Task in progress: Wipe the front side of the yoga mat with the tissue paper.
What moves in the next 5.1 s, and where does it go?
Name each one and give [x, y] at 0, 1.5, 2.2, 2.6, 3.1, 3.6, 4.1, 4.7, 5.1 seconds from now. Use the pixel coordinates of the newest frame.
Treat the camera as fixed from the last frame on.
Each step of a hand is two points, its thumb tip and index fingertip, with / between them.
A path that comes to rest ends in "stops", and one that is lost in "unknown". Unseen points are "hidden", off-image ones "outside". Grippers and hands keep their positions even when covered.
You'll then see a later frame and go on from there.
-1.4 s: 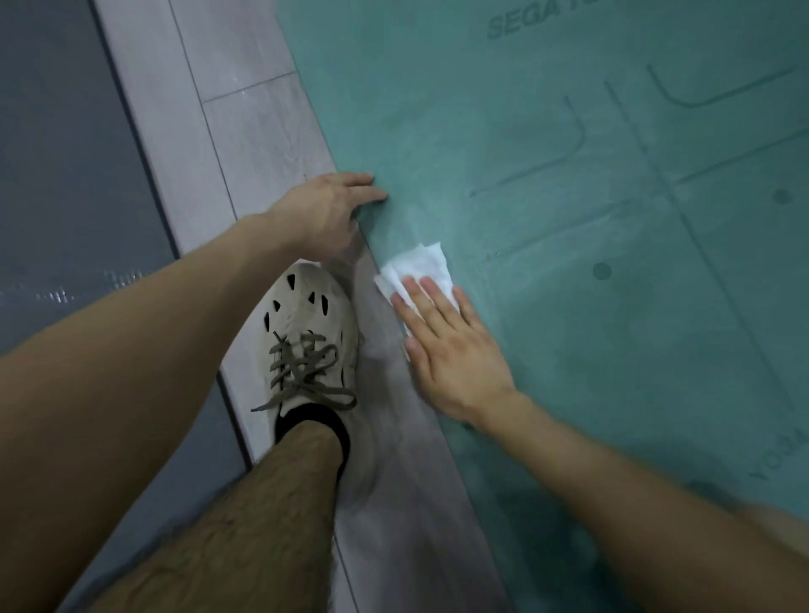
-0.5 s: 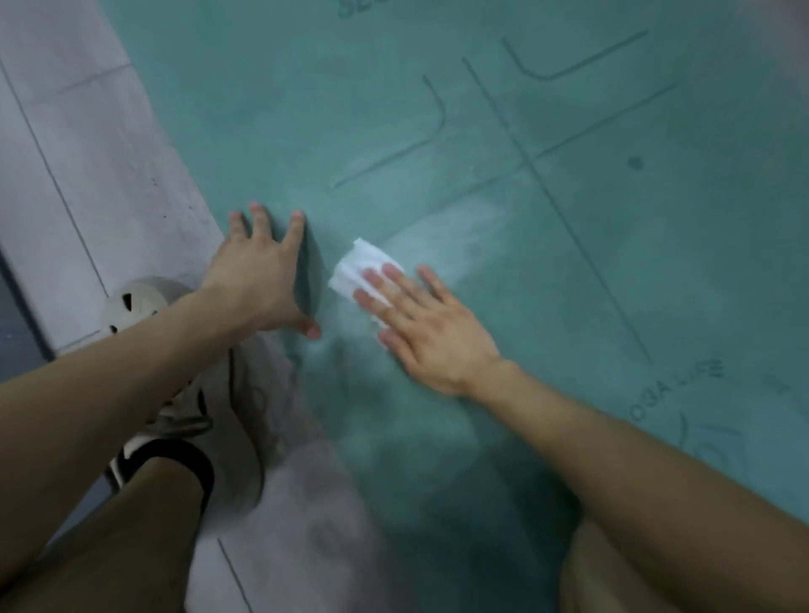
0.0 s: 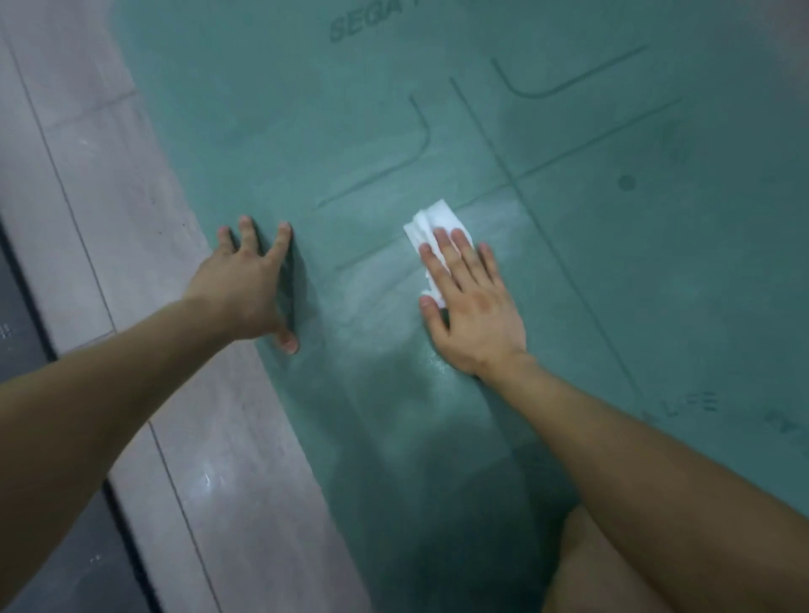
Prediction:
white tissue paper: [439, 238] [522, 285] [409, 241] [421, 383] [516, 391] [639, 376] [626, 355] [342, 381] [310, 374]
left hand: [311, 354]/[289, 212] [384, 426]/[376, 269] [382, 418]/[379, 269] [384, 425]/[378, 274] [385, 461]/[365, 404] [400, 510]/[366, 403] [362, 496]/[347, 393] [263, 381]/[286, 329] [238, 356]/[265, 301]
right hand: [429, 290]/[431, 239] [486, 326]/[497, 280] [402, 289]/[399, 242] [420, 444]/[410, 385] [494, 437]/[505, 374] [608, 408]/[626, 357] [594, 386]/[617, 335] [343, 450]/[333, 394] [323, 444]/[308, 388]

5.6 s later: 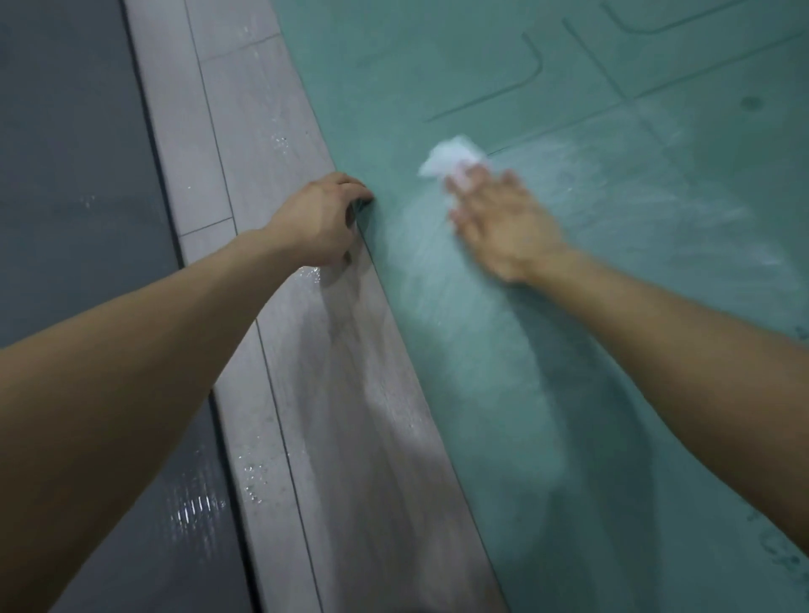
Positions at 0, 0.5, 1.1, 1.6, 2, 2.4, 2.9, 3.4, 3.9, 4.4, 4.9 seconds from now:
white tissue paper: [455, 164] [414, 276] [471, 386] [663, 360] [636, 339] [622, 321] outside outside outside outside outside
left hand: [335, 226]/[363, 195] [353, 227]/[365, 199] [361, 275]/[384, 254] [446, 355]/[454, 314] [428, 360]/[454, 319] [441, 369]/[459, 319] [494, 379]/[504, 331] [532, 419]/[544, 360] [540, 417]/[553, 355] [535, 415]/[549, 354] [532, 412]/[548, 354]
right hand: [446, 211]/[446, 171] [416, 347]/[403, 292] [463, 462]/[453, 393] [633, 417]/[642, 355] [622, 395]/[625, 338] [612, 379]/[615, 322] [777, 374]/[799, 321] outside [808, 434]/outside [766, 473]/outside [729, 505]/[770, 445]

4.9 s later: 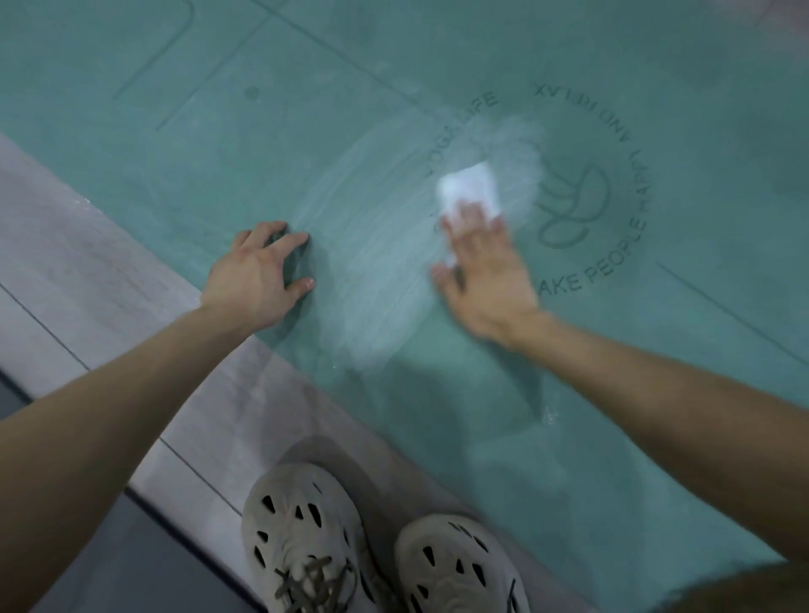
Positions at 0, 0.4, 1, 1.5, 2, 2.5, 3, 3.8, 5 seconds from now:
white tissue paper: [469, 200] [533, 165] [471, 148] [246, 291] [242, 260] [332, 337] [314, 316] [384, 326] [611, 212]
left hand: [312, 278]/[303, 231] [312, 279]/[304, 232] [243, 255]/[250, 247] [189, 307]/[205, 307] [178, 400]/[202, 382] [275, 394]/[267, 371] [268, 408]/[258, 392] [332, 337]/[318, 315] [385, 335]/[371, 313]
right hand: [434, 257]/[450, 209] [508, 202]/[532, 165] [431, 192]/[459, 152] [266, 351]/[244, 315] [265, 320]/[246, 282] [361, 382]/[352, 357] [325, 369]/[293, 329] [390, 381]/[363, 339] [590, 238]/[597, 195]

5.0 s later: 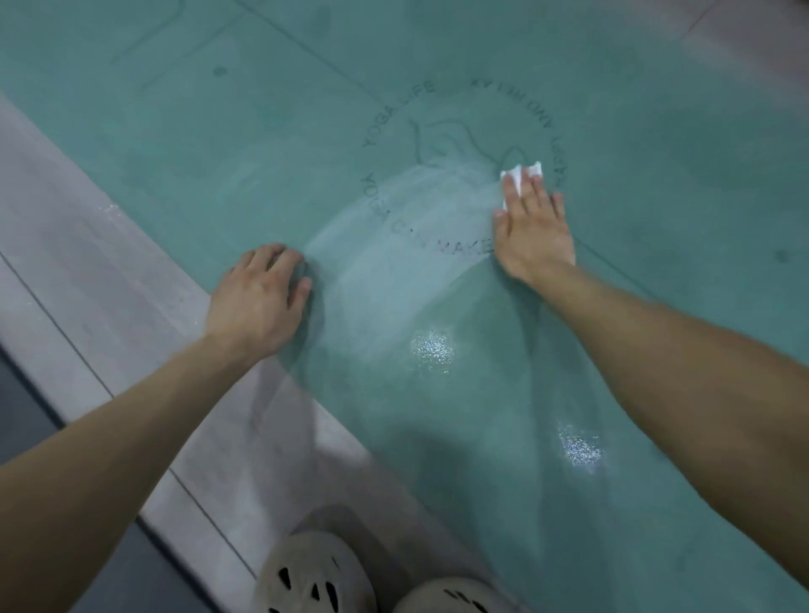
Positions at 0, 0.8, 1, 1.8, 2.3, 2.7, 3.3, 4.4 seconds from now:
white tissue paper: [522, 185] [329, 216] [483, 122] [440, 97] [486, 182] [445, 254] [469, 228] [213, 230]
left hand: [304, 281]/[295, 263] [274, 218]/[269, 219] [265, 221]/[271, 217] [262, 246]/[270, 216] [266, 268]/[268, 249] [286, 316]/[289, 298] [241, 319]/[246, 299] [177, 284]/[187, 251]
right hand: [501, 207]/[513, 172] [334, 247]/[323, 215] [441, 139]/[467, 119] [420, 110]/[438, 89] [465, 207]/[477, 174] [438, 295]/[435, 250] [435, 265]/[452, 224] [224, 276]/[200, 244]

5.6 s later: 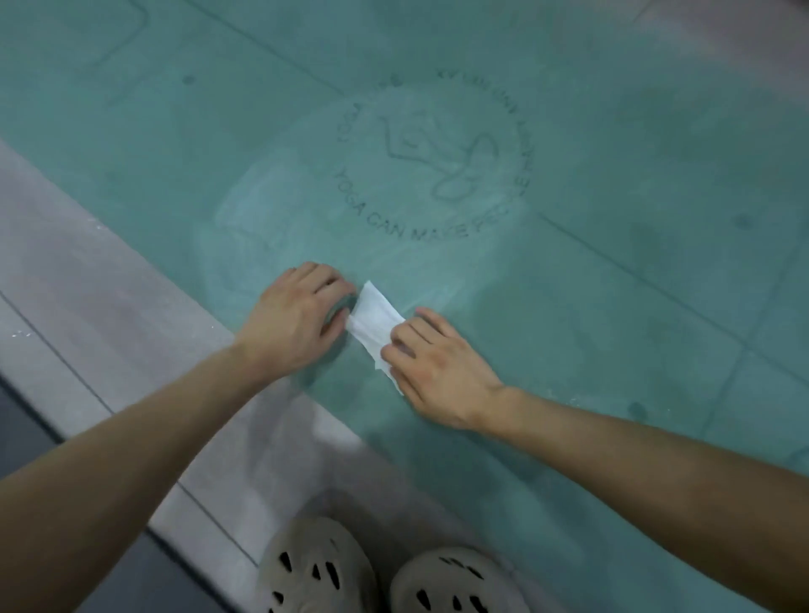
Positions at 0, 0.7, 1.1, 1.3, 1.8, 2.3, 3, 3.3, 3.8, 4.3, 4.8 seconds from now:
white tissue paper: [378, 327] [397, 336] [467, 248] [464, 258] [488, 216] [501, 236] [562, 358] [523, 305] [572, 289] [579, 297] [565, 313]
left hand: [339, 311]/[346, 293] [392, 349]/[400, 346] [452, 252]/[450, 242] [457, 262]/[439, 259] [488, 218]/[475, 223] [495, 245]/[486, 248] [558, 378]/[562, 372] [522, 319]/[522, 312] [565, 301]/[564, 294] [580, 316]/[579, 310] [573, 368]/[564, 322]
right hand: [397, 363]/[399, 357] [550, 330]/[561, 281] [549, 329]/[563, 279] [571, 305]/[574, 271] [609, 273]/[631, 222] [602, 281]/[612, 230] [600, 320]/[573, 254] [600, 293]/[579, 245] [606, 281]/[589, 237] [610, 277]/[586, 240] [603, 281]/[587, 235]

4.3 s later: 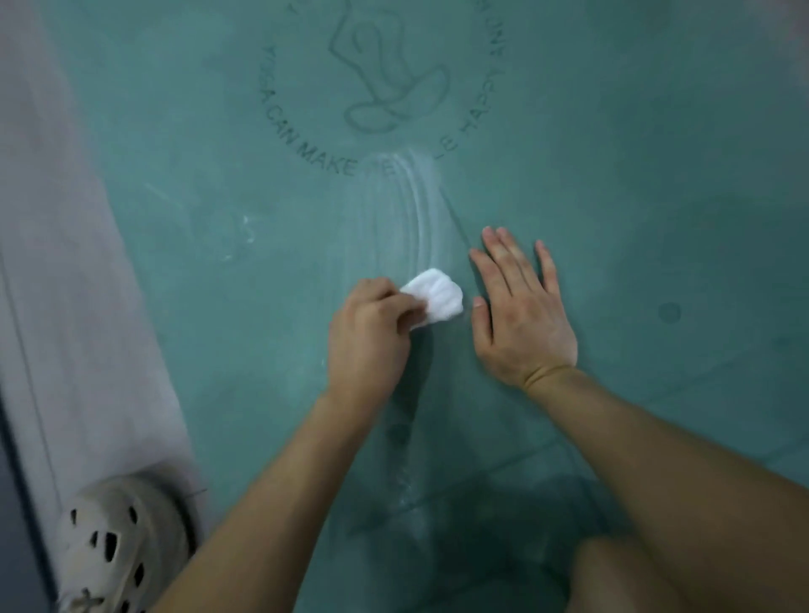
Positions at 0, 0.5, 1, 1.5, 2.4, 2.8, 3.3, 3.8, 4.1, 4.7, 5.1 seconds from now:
white tissue paper: [427, 298] [405, 307] [335, 178] [407, 187] [331, 273] [304, 308] [271, 285] [258, 366] [254, 390] [221, 350] [211, 377]
left hand: [414, 317]/[419, 311] [377, 363]/[398, 315] [373, 213]/[340, 173] [421, 235]/[413, 182] [346, 319]/[333, 263] [327, 355]/[311, 300] [289, 328]/[273, 278] [286, 403]/[259, 355] [314, 426]/[269, 384] [273, 380]/[227, 338] [268, 411]/[219, 370]
right hand: [480, 297]/[485, 245] [470, 297]/[485, 240] [474, 295]/[486, 241] [478, 292]/[484, 240] [419, 349]/[452, 270] [400, 363]/[420, 288] [403, 361]/[419, 289] [390, 369]/[406, 293] [391, 366]/[408, 289] stops

